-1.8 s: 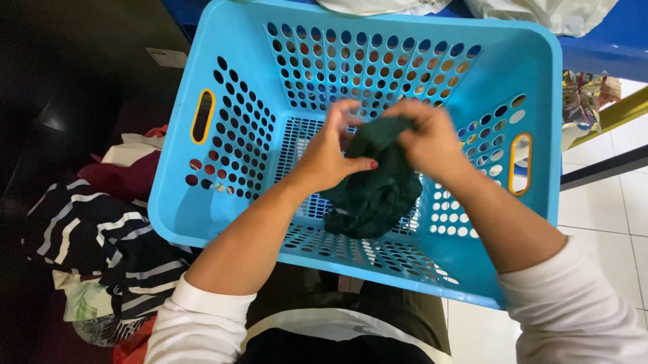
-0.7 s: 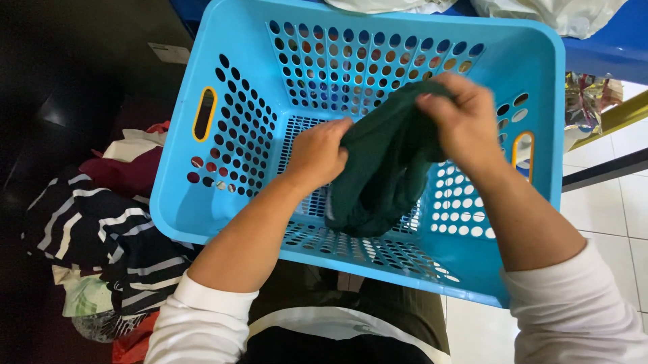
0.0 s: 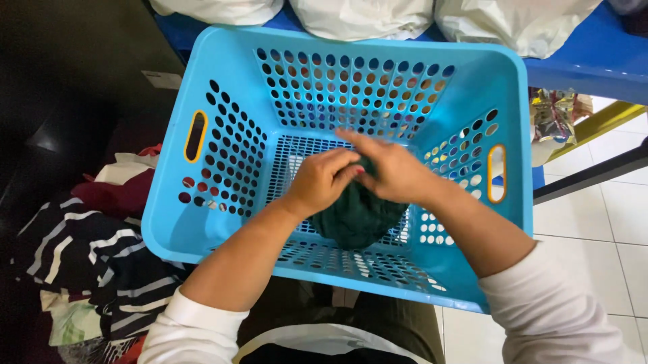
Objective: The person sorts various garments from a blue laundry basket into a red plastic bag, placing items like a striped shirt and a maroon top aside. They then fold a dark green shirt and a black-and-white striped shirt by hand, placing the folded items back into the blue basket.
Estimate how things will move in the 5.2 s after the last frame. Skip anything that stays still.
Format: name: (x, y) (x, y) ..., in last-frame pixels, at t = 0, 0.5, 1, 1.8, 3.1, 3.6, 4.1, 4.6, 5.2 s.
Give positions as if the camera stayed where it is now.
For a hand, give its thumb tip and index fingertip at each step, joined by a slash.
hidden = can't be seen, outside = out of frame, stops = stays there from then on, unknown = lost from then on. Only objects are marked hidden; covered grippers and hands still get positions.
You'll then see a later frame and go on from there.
dark green printed shirt: (357, 210) (374, 169) (361, 199) (347, 197) (359, 170) (350, 197) (348, 173) (356, 186) (350, 168)
left hand: (360, 167)/(359, 159) (343, 156)/(348, 149) (363, 178)/(357, 167) (348, 178)/(356, 170) (354, 169)/(340, 129) (323, 171)/(305, 161) (323, 141)/(296, 138) (358, 169)/(352, 159) (347, 144)/(350, 164)
right hand: (363, 178)/(341, 133) (422, 111)/(413, 106) (357, 177)/(343, 145) (380, 173)/(350, 126) (374, 131)/(374, 130) (365, 173)/(367, 170) (376, 172)/(384, 173) (386, 173)/(376, 164) (368, 185)/(358, 149)

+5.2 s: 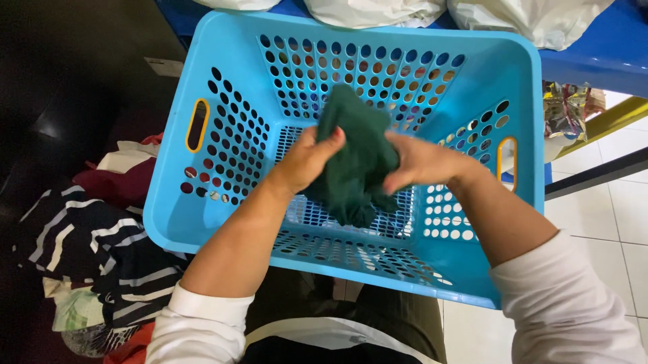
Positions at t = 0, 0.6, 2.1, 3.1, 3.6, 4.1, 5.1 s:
dark green printed shirt: (354, 160) (379, 151) (352, 158) (371, 171) (356, 179) (365, 190) (353, 167)
left hand: (352, 135)/(354, 156) (346, 148)/(358, 138) (336, 121)/(330, 112) (359, 149)/(351, 124) (343, 148)/(348, 135) (367, 160)/(368, 132) (342, 149)/(360, 144)
right hand: (372, 178)/(362, 140) (450, 79)/(426, 85) (394, 114)/(393, 104) (396, 142)/(398, 135) (395, 168)/(395, 156) (368, 175)/(369, 155) (392, 181)/(363, 159)

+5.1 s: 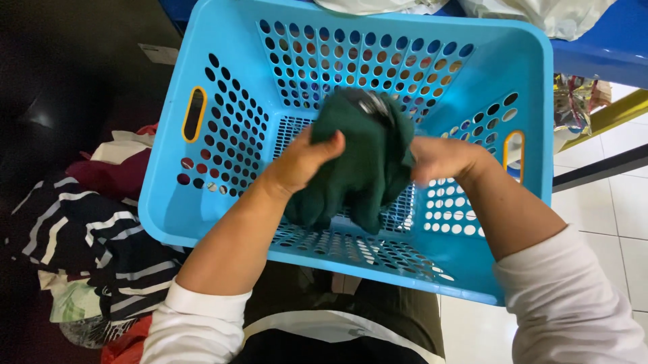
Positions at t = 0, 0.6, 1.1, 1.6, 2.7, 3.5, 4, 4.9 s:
dark green printed shirt: (356, 160) (376, 160) (375, 164) (350, 152) (330, 124) (393, 150) (348, 167) (392, 165)
left hand: (346, 141)/(364, 136) (362, 167)/(368, 147) (363, 178)/(327, 99) (322, 104)/(331, 97) (289, 99)/(305, 89) (373, 171)/(370, 153) (336, 123)/(357, 116) (340, 116)/(322, 82)
right hand: (397, 174)/(366, 151) (407, 121)/(403, 122) (403, 125)/(393, 123) (407, 154)/(391, 122) (382, 155)/(373, 140) (422, 94)/(412, 86) (405, 105)/(421, 106) (439, 86)/(439, 83)

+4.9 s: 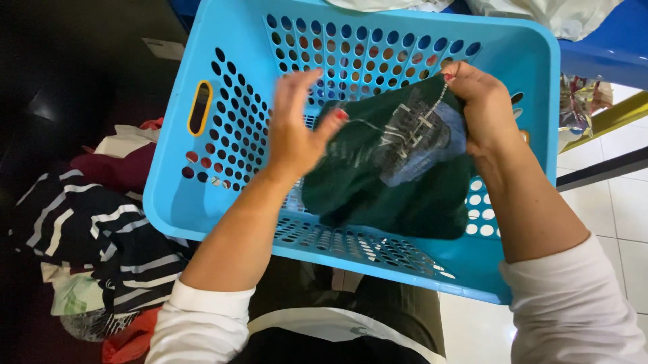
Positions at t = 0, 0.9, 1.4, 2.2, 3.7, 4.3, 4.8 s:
dark green printed shirt: (395, 162) (343, 143) (402, 150) (364, 166) (378, 155) (355, 157) (365, 133)
left hand: (344, 112)/(326, 77) (314, 105)/(323, 96) (386, 171)/(367, 107) (349, 128)/(348, 85) (340, 114)/(332, 104) (361, 125)/(328, 90) (320, 96)/(290, 67)
right hand: (443, 83)/(444, 80) (382, 131)/(382, 128) (449, 70)/(438, 72) (374, 162)/(379, 85) (379, 103)/(384, 100) (402, 109)/(399, 108) (388, 136)/(394, 74)

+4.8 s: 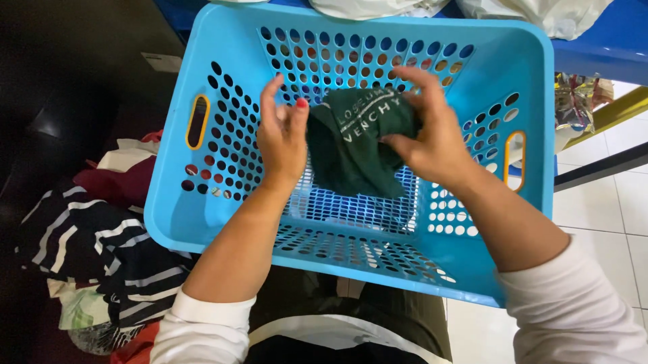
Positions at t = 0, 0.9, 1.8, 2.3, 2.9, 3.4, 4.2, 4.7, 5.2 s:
dark green printed shirt: (359, 142) (383, 159) (367, 238) stops
black-and-white striped shirt: (101, 253) (101, 253) (120, 243) (202, 190) (413, 143) (387, 227) (396, 200) (382, 179) (393, 174)
left hand: (314, 106)/(285, 79) (318, 106)/(303, 72) (129, 262)/(105, 258) (69, 278)/(97, 246) (301, 209)/(316, 182) (367, 164)/(376, 142) (344, 159)/(347, 157) (289, 91)/(296, 91) (313, 99)/(316, 112)
right hand: (383, 143)/(386, 82) (395, 132)/(426, 64) (128, 255)/(76, 209) (248, 113)/(242, 112) (487, 130)/(489, 130) (357, 222)/(362, 149) (416, 146)/(408, 135) (417, 165)/(416, 154) (456, 101)/(465, 102)

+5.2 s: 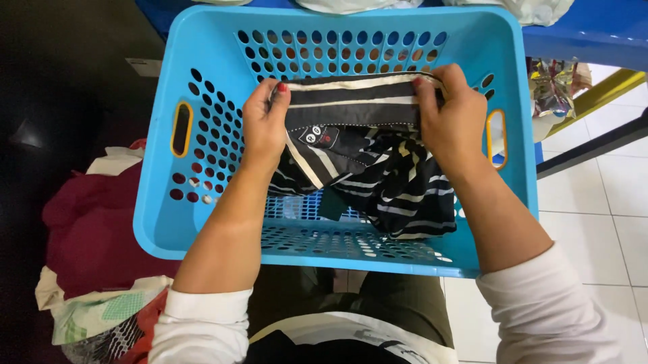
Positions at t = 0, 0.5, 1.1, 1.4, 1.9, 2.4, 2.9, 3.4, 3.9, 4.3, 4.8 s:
black-and-white striped shirt: (370, 157) (374, 181) (374, 176) (377, 178) (377, 173) (398, 160) (373, 185) (381, 146) (391, 169) (398, 156) (371, 191)
left hand: (286, 87)/(290, 99) (354, 146)/(357, 118) (344, 124)/(345, 129) (342, 123)/(352, 129) (350, 142)/(337, 136) (331, 123)/(338, 122) (355, 150)/(355, 141) (301, 91)/(304, 88) (367, 162)/(359, 117) (344, 143)/(353, 133) (356, 161)/(348, 149)
right hand: (422, 80)/(431, 81) (359, 144)/(368, 128) (388, 128)/(387, 89) (395, 117)/(379, 105) (426, 99)/(402, 90) (463, 67)/(472, 84) (364, 150)/(369, 136) (422, 98)/(439, 101) (393, 105)/(386, 99) (493, 53)/(490, 49) (367, 149)/(349, 112)

